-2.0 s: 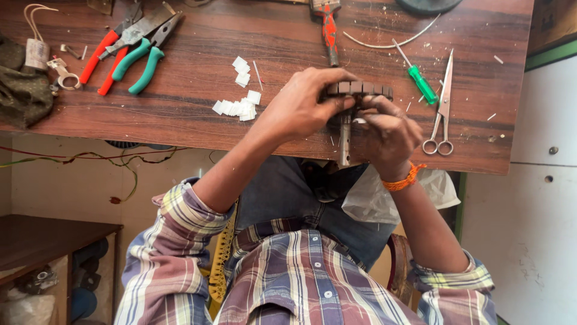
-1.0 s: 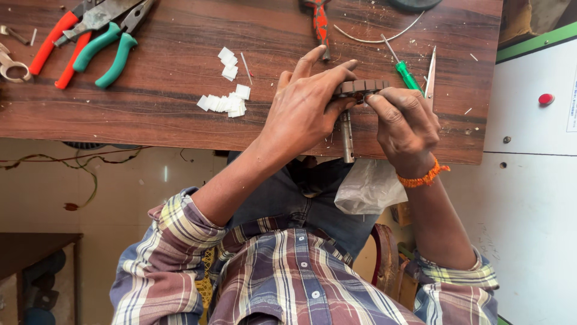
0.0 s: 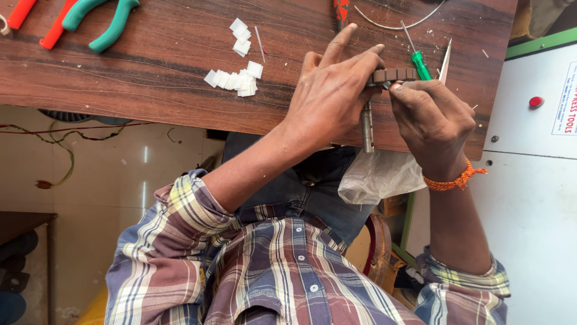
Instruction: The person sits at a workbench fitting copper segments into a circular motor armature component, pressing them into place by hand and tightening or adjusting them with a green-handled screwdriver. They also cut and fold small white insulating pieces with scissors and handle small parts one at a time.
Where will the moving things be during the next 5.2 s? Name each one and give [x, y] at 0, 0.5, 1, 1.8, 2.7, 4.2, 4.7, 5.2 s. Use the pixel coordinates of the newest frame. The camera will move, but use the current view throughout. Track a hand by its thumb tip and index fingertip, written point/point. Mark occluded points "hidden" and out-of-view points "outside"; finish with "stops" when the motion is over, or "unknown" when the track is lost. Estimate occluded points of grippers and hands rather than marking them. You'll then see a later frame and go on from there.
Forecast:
circular motor armature with shaft: [380, 77] [379, 79] [383, 74] [383, 71] [364, 119] [354, 116] [355, 123] [363, 115]
left hand: [374, 89]/[375, 63] [376, 88]/[373, 70] [375, 81]/[377, 54] [377, 88]/[366, 66] [354, 140]/[361, 106] [349, 144]/[353, 121] [349, 136]/[353, 113] [345, 137]/[363, 126]
right hand: [390, 89]/[398, 89] [393, 95]/[394, 90] [390, 94]/[388, 81] [388, 87]/[389, 80] [362, 134]/[382, 103] [369, 134]/[370, 121] [372, 121]/[377, 109] [463, 89]/[458, 93]

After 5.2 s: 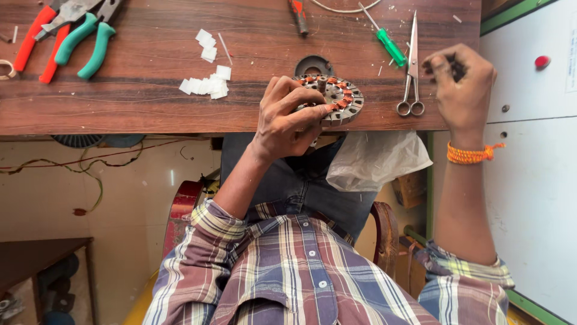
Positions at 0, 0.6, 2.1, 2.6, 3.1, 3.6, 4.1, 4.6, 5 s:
circular motor armature with shaft: [330, 97] [327, 95] [333, 90] [331, 75] [331, 56] [328, 58] [330, 57] [330, 61] [330, 65]
green-handled screwdriver: [386, 41] [447, 79] [389, 97] [455, 89] [447, 91] [376, 78] [353, 61] [347, 69] [371, 90]
left hand: [318, 122]/[330, 109] [324, 121]/[323, 103] [327, 110]/[343, 84] [331, 86]/[337, 57] [332, 59]/[324, 36] [334, 60]/[324, 34] [332, 63]/[324, 35] [331, 67]/[319, 44] [332, 67]/[323, 45]
right hand: [434, 57]/[431, 63] [473, 79]/[474, 70] [391, 103]/[412, 82] [488, 89]/[476, 76] [454, 95]/[453, 92] [363, 77]/[370, 50] [365, 72]/[359, 57] [361, 90]/[352, 67] [366, 94]/[363, 75]

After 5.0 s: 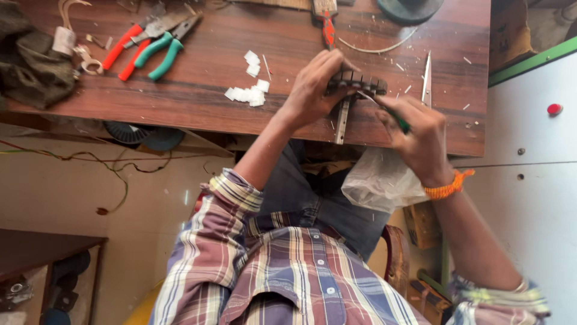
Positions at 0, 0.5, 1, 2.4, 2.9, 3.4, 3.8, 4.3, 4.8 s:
green-handled screwdriver: [388, 109] [358, 48] stops
left hand: [355, 87]/[349, 67] [350, 82]/[367, 66] [300, 119]/[294, 106] outside unknown
right hand: [383, 109]/[382, 92] [435, 105]/[434, 90] [422, 159]/[420, 150] [429, 204]/[426, 199] [407, 212]/[405, 206] [391, 205]/[387, 198] [392, 189]/[400, 171] [386, 167]/[385, 158] [395, 181]/[396, 170]

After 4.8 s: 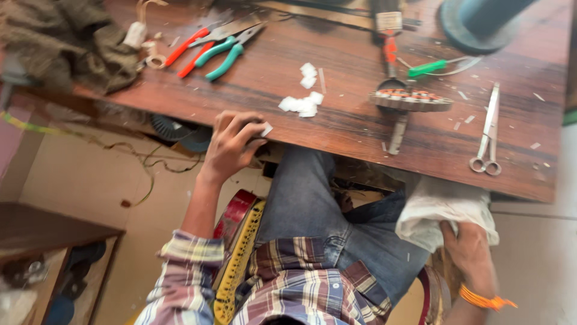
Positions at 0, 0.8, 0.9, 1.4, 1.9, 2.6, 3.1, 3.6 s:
steel scissors: [490, 128] [493, 136] [493, 136] [511, 171] [360, 204] [461, 170] [472, 138] [472, 138]
small white insulating piece: [266, 129] [328, 166] [334, 162] [357, 162] [359, 173] [368, 165] [371, 185] [377, 191]
left hand: [262, 142]/[261, 128] [322, 163]/[326, 157] [329, 159]/[332, 154] [349, 160]/[356, 156] [356, 169]/[358, 167] [360, 168]/[366, 156] [366, 182]/[365, 180] [369, 187]/[373, 188]
right hand: [440, 217]/[441, 205] [488, 193]/[501, 179] [494, 187]/[505, 172] [501, 208]/[530, 182] [344, 259]/[336, 222] [459, 205]/[476, 193] [378, 186]/[382, 176] [376, 192]/[383, 190]

